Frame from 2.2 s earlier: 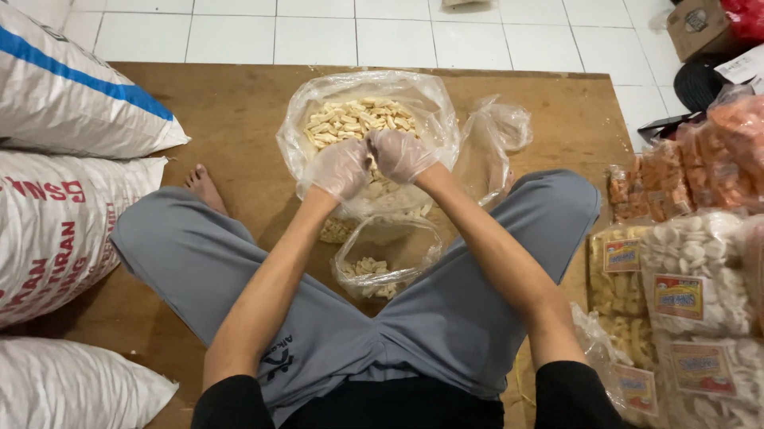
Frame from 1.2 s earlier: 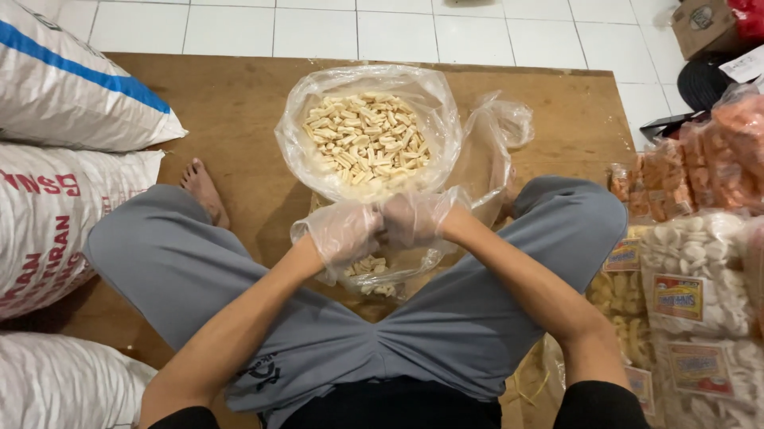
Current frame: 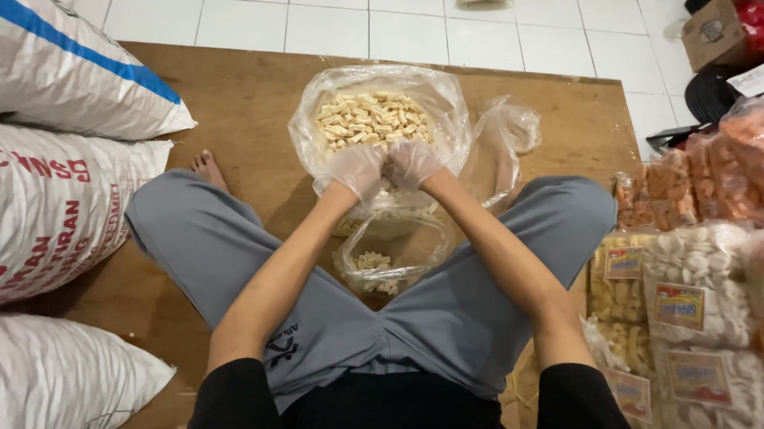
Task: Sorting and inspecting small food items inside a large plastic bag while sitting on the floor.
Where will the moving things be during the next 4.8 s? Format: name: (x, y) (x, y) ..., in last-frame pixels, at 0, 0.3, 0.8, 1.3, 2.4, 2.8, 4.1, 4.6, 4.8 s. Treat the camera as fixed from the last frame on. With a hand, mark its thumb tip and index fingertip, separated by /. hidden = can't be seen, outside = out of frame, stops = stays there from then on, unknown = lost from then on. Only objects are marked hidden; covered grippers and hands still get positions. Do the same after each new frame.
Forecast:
left hand: (375, 177)/(371, 175) (378, 163)/(378, 162) (379, 170)/(372, 170) (365, 158)/(378, 168) (375, 154)/(376, 135) (363, 148)/(363, 141) (405, 206)/(404, 200) (396, 219)/(394, 213) (364, 192)/(360, 182)
right hand: (392, 180)/(400, 174) (386, 174)/(393, 168) (385, 164)/(388, 157) (397, 195)/(402, 187) (402, 166)/(401, 157) (372, 155)/(376, 143) (400, 212)/(405, 205) (414, 227)/(420, 225) (406, 194)/(409, 188)

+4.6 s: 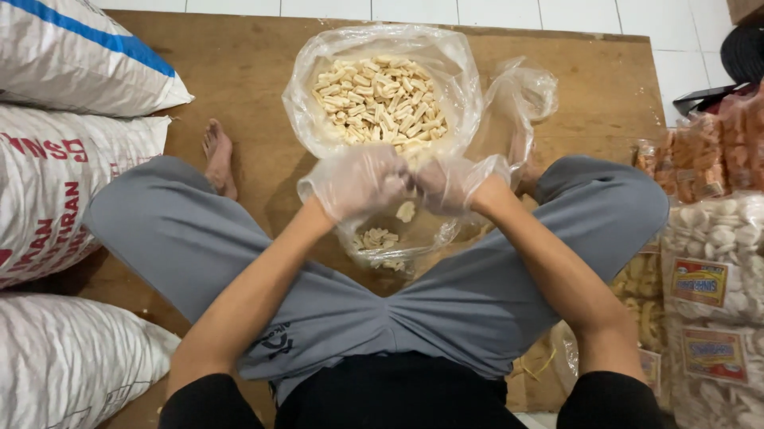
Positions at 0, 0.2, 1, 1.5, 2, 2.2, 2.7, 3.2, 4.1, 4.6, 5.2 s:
left hand: (400, 194)/(398, 187) (367, 165)/(363, 154) (383, 138)/(378, 137) (382, 135)/(375, 121) (372, 123)/(386, 123) (395, 143)/(396, 142) (398, 205)/(388, 190) (382, 154)/(375, 137) (386, 122)/(382, 112) (401, 138)/(399, 130) (389, 200)/(388, 175)
right hand: (419, 202)/(426, 200) (411, 167)/(415, 160) (383, 127)/(388, 125) (396, 122)/(387, 113) (404, 119)/(405, 117) (400, 139)/(407, 140) (408, 205)/(411, 187) (399, 140)/(400, 123) (391, 123)/(395, 113) (402, 147)/(404, 137) (420, 190)/(422, 170)

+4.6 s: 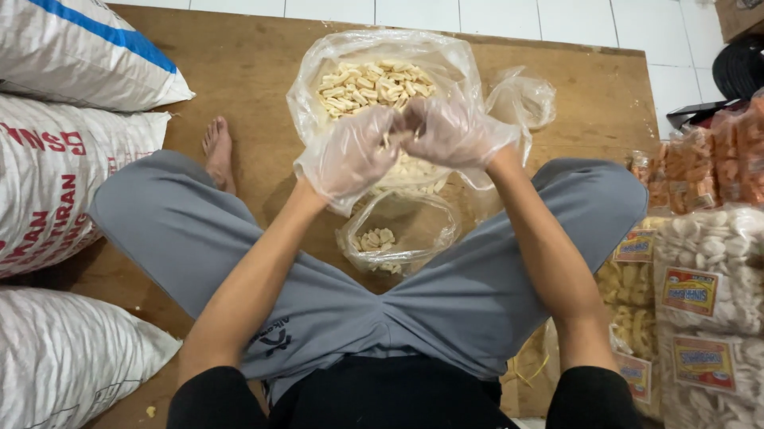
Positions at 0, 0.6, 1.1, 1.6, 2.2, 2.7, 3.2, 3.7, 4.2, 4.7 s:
left hand: (401, 141)/(399, 133) (387, 202)/(386, 178) (362, 181)/(359, 172) (386, 124)/(391, 137) (395, 151)/(391, 143) (394, 172)/(385, 170) (374, 137)/(361, 140) (368, 136)/(363, 143) (391, 189)/(385, 190) (372, 219)/(364, 219)
right hand: (401, 150)/(403, 140) (418, 193)/(420, 173) (410, 150)/(415, 140) (397, 141)/(401, 138) (392, 147)/(396, 135) (418, 185)/(420, 169) (406, 149)/(411, 142) (378, 141)/(384, 137) (416, 185)/(419, 185) (421, 214)/(433, 218)

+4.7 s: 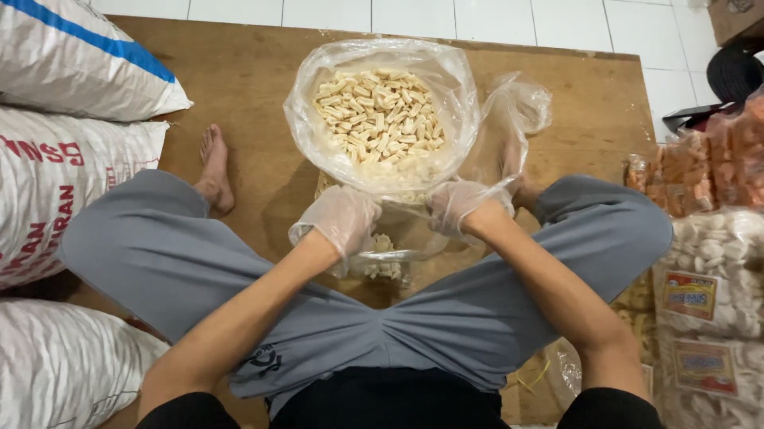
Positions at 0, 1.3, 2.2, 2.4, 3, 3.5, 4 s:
left hand: (372, 225)/(364, 225) (377, 172)/(372, 162) (372, 143)/(367, 140) (382, 147)/(376, 140) (385, 206)/(390, 196) (388, 233)/(386, 224) (377, 177)/(359, 188)
right hand: (420, 220)/(433, 224) (403, 172)/(410, 171) (386, 136)/(389, 137) (389, 134)/(390, 136) (393, 207)/(391, 201) (391, 221)/(405, 223) (387, 186)/(406, 194)

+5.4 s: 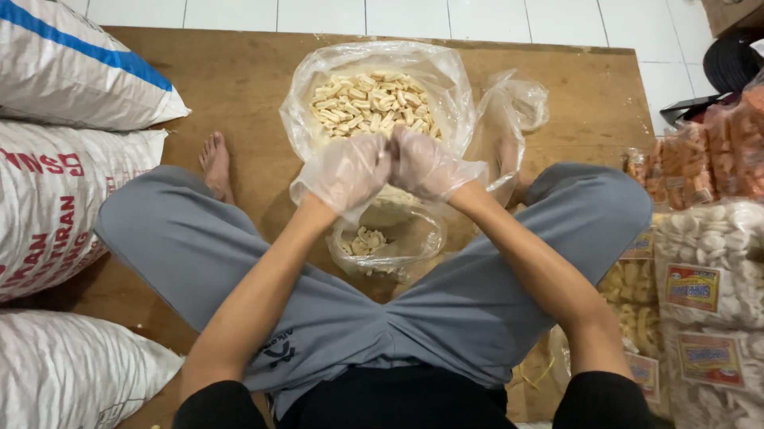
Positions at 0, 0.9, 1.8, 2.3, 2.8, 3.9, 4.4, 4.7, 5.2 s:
left hand: (394, 162)/(388, 165) (364, 166)/(353, 168) (370, 118)/(379, 118) (380, 203)/(386, 200) (388, 196)/(389, 183) (369, 154)/(363, 158) (376, 138)/(376, 130) (382, 200)/(384, 194) (381, 224)/(379, 210)
right hand: (384, 168)/(389, 159) (404, 149)/(408, 151) (375, 125)/(371, 126) (409, 214)/(412, 212) (406, 198)/(400, 195) (375, 151)/(382, 146) (379, 136)/(362, 131) (400, 202)/(383, 193) (394, 236)/(393, 224)

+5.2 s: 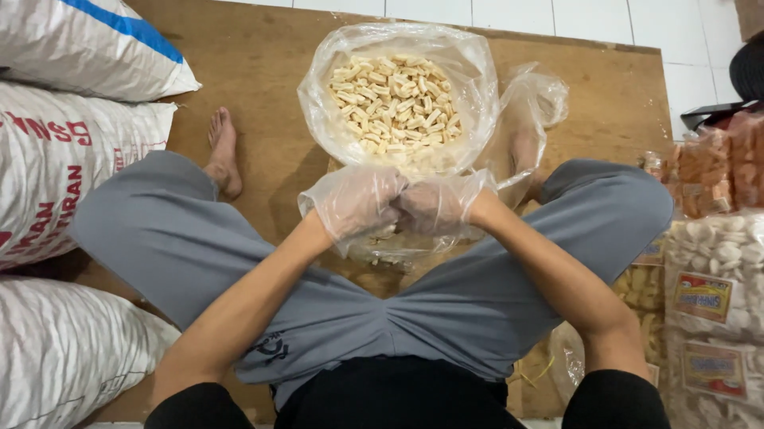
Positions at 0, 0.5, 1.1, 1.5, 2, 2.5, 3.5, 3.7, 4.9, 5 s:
handful of pale snack sticks: hidden hidden hidden hidden hidden hidden (388, 136) (390, 132) (413, 148) (409, 126)
left hand: (394, 214)/(393, 199) (379, 155)/(369, 147) (390, 126)/(383, 131) (388, 132)/(384, 132) (386, 189)/(374, 179) (390, 204)/(381, 190) (384, 116)/(386, 121) (389, 118)/(387, 121) (415, 164)/(415, 142) (397, 143)/(397, 123)
right hand: (406, 226)/(405, 214) (427, 144)/(431, 142) (388, 134)/(387, 124) (395, 135)/(392, 124) (402, 174)/(390, 163) (399, 193)/(395, 182) (376, 124)/(388, 122) (376, 117)/(388, 118) (412, 151)/(408, 154) (419, 132)/(417, 126)

